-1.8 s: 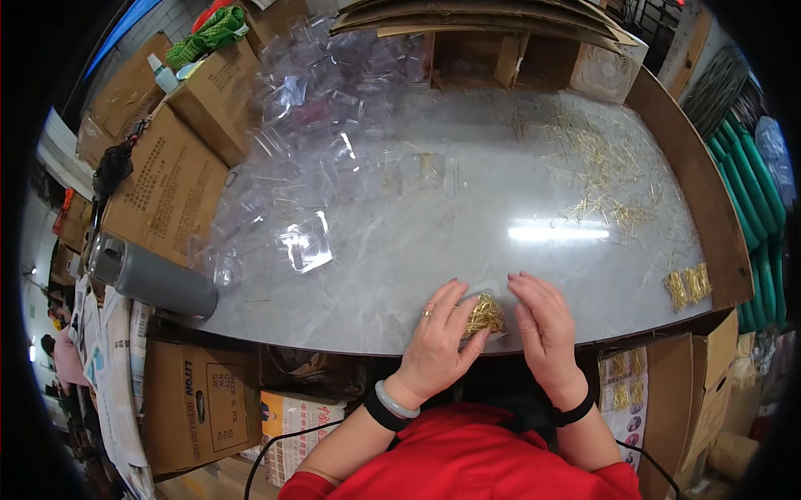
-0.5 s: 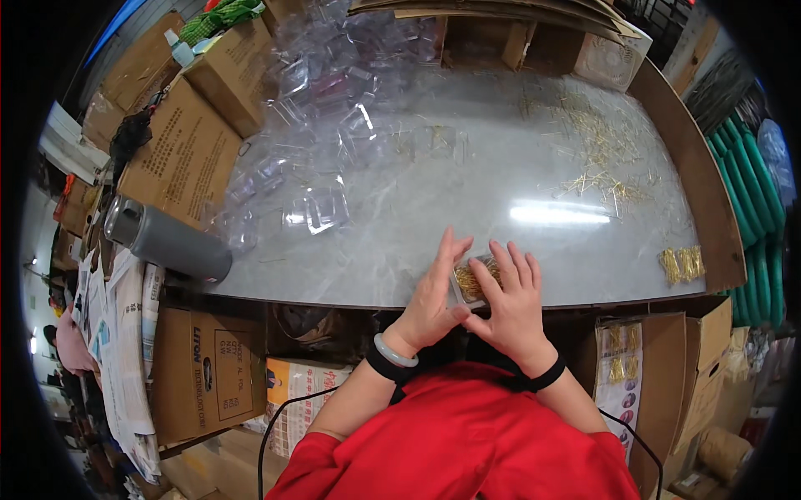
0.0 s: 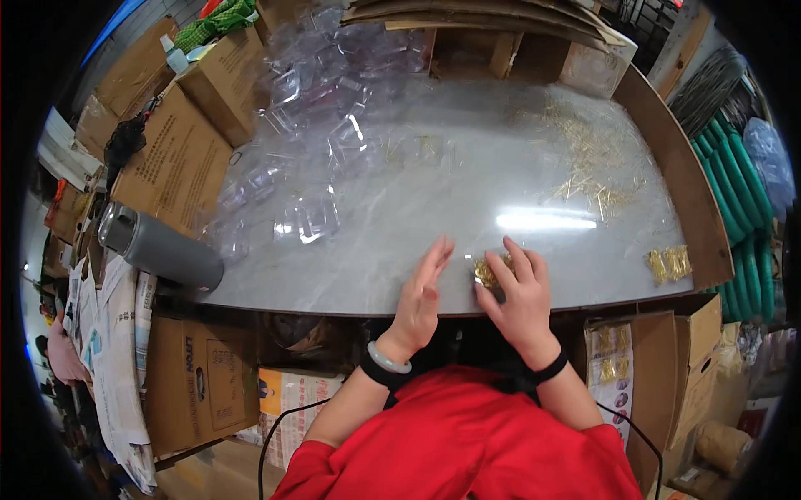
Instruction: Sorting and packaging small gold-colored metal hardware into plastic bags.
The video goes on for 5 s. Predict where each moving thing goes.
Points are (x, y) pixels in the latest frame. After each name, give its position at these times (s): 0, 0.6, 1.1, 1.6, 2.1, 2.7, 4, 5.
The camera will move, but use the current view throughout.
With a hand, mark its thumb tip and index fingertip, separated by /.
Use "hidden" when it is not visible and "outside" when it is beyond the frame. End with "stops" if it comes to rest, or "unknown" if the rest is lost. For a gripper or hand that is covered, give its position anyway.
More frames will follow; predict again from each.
clear plastic pack of gold hooks: (492, 271) (500, 273) (514, 270) (511, 270) (506, 269) (542, 265) (563, 273) (641, 275)
left hand: (429, 289)/(440, 238) (462, 290)/(457, 253) (499, 297)/(494, 253) (498, 295)/(497, 258) (494, 324)/(495, 263) (491, 325)/(476, 250) (529, 292)/(539, 256) unknown
right hand: (484, 287)/(493, 255) (485, 271)/(502, 253) (495, 292)/(526, 244) (506, 284)/(517, 254) (491, 304)/(506, 271) (524, 286)/(542, 259) (566, 281)/(571, 269) (646, 291)/(649, 291)

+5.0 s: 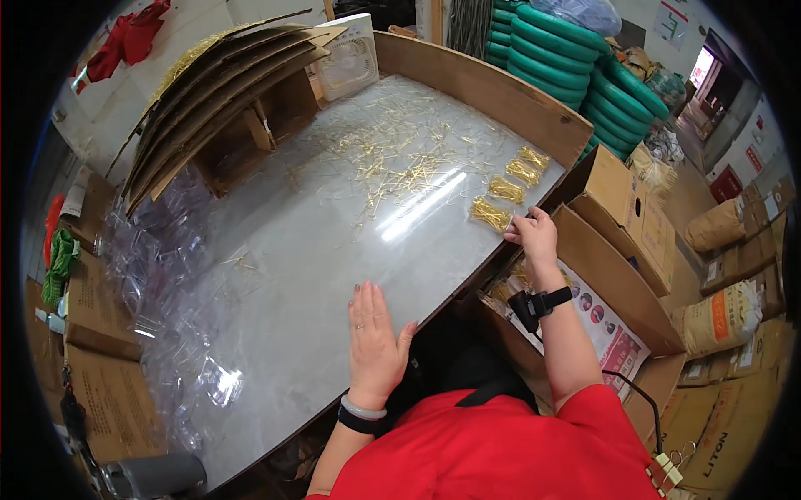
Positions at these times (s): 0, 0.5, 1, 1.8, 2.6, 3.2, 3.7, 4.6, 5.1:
clear plastic pack of gold hooks: (491, 214) (491, 212) (524, 229) (577, 315) stops
clear plastic pack of gold hooks: (506, 190) (506, 190) (531, 203) (579, 306) (580, 300) stops
clear plastic pack of gold hooks: (522, 171) (522, 171) (522, 171) (522, 171) (522, 171) (522, 171) (522, 171) (520, 170) (551, 188)
clear plastic pack of gold hooks: (533, 157) (533, 157) (533, 157) (533, 157) (533, 157) (533, 157) (533, 157) (533, 157) (560, 170)
right hand: (517, 212)/(523, 207) (515, 205)/(514, 214) (543, 225)/(542, 230) (579, 325)/(579, 329) (574, 328)/(574, 326) (591, 314)/(589, 317) (549, 183)/(545, 188) (538, 169)/(536, 173) (571, 185)/(570, 190)

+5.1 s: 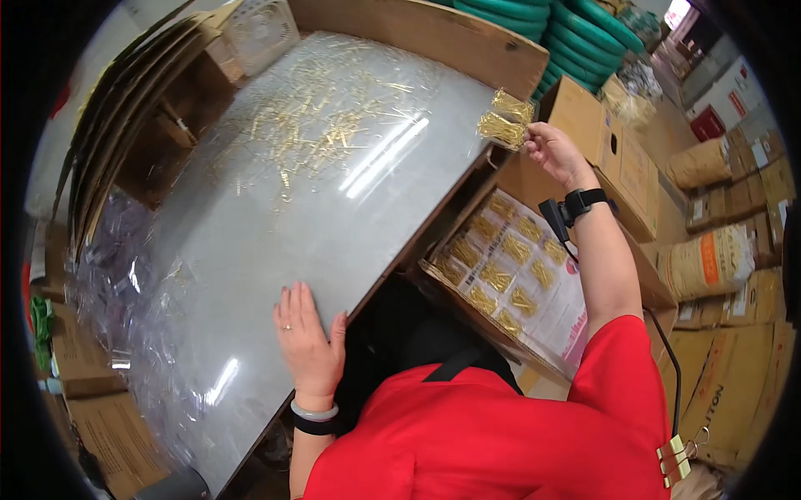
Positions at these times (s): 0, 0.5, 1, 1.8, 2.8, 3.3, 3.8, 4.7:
clear plastic pack of gold hooks: (543, 274) (543, 274) (543, 274) (543, 274) (541, 269) (539, 273) (535, 285) (533, 288)
clear plastic pack of gold hooks: (554, 251) (554, 251) (554, 251) (554, 251) (554, 251) (554, 251) (554, 251) (544, 263)
clear plastic pack of gold hooks: (501, 129) (584, 268) (569, 301) (542, 348) stops
clear plastic pack of gold hooks: (512, 106) (598, 247) (583, 279) (557, 323) stops
left hand: (337, 313)/(304, 285) (326, 316)/(295, 287) (317, 317)/(287, 289) unknown
right hand: (529, 123)/(528, 129) (602, 268)/(602, 272) (586, 299)/(586, 303) (561, 345)/(560, 349) (544, 270)/(541, 263) (550, 269)/(545, 261) (545, 275)/(541, 270) (553, 253)/(549, 247)

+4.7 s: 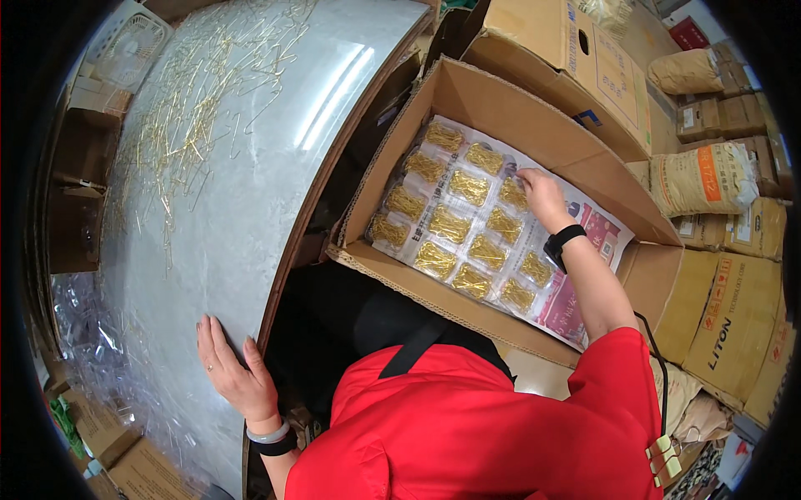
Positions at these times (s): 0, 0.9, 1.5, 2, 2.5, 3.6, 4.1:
clear plastic pack of gold hooks: (536, 267) (535, 268) (557, 240) (555, 204) (546, 179) (528, 167) (526, 169)
right hand: (523, 180)/(518, 173) (555, 263)/(553, 264) (572, 241)/(568, 246) (574, 208)/(571, 209) (565, 186)/(561, 185) (547, 168)/(544, 171) (546, 168)/(541, 173)

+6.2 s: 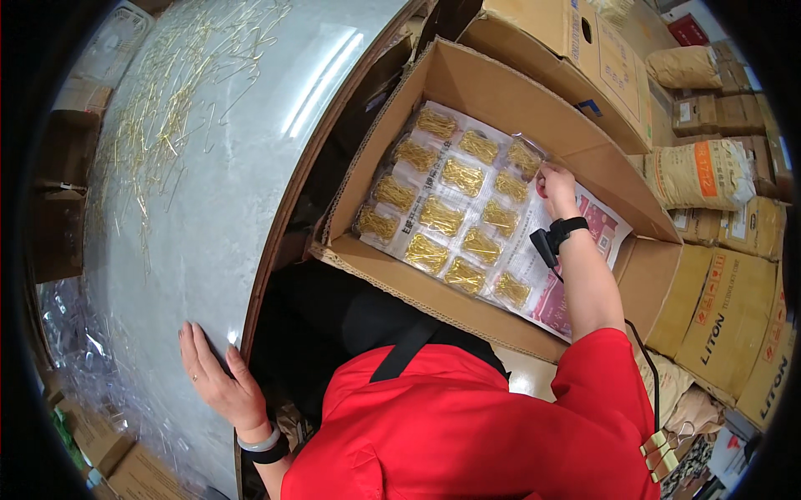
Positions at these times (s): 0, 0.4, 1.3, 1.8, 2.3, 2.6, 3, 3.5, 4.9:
clear plastic pack of gold hooks: (524, 157) (546, 170) (554, 191) (554, 191) (554, 191) hidden hidden hidden hidden
bunch of loose gold hooks: (148, 152) (148, 152) (148, 152) (148, 152) (148, 152) (148, 152) (167, 145) (173, 313) (189, 371)
right hand: (540, 163)/(535, 165) (561, 177)/(557, 177) (574, 201)/(571, 207) (532, 282)/(530, 281) (539, 272)/(544, 276) (412, 220)/(401, 184) (178, 166)/(180, 112) (203, 323)/(175, 273) (145, 292)/(127, 299)

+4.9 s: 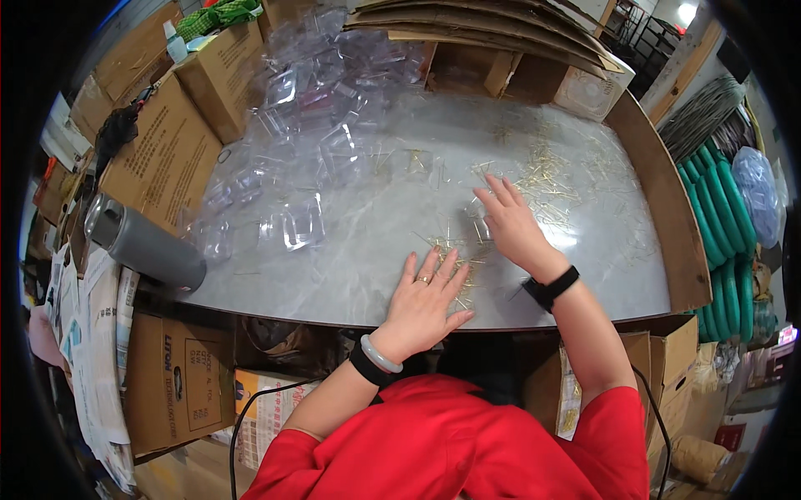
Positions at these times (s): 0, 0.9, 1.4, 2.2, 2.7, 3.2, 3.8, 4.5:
bunch of loose gold hooks: (451, 269) (459, 270) (463, 274) (474, 283) (475, 288) (468, 286) (446, 281) (446, 287)
left hand: (469, 312)/(463, 266) (466, 309)/(451, 261) (470, 310)/(453, 263) (461, 304)/(464, 269) (462, 307)/(458, 265) (466, 318)/(447, 259) (441, 311)/(430, 254) (434, 308)/(426, 262)
right hand: (491, 210)/(482, 189) (497, 229)/(505, 232) (481, 250)/(492, 253) (484, 260)/(474, 256) (499, 258)/(497, 237) (495, 293)/(494, 281) (474, 303)/(460, 285) (467, 317)/(470, 271)

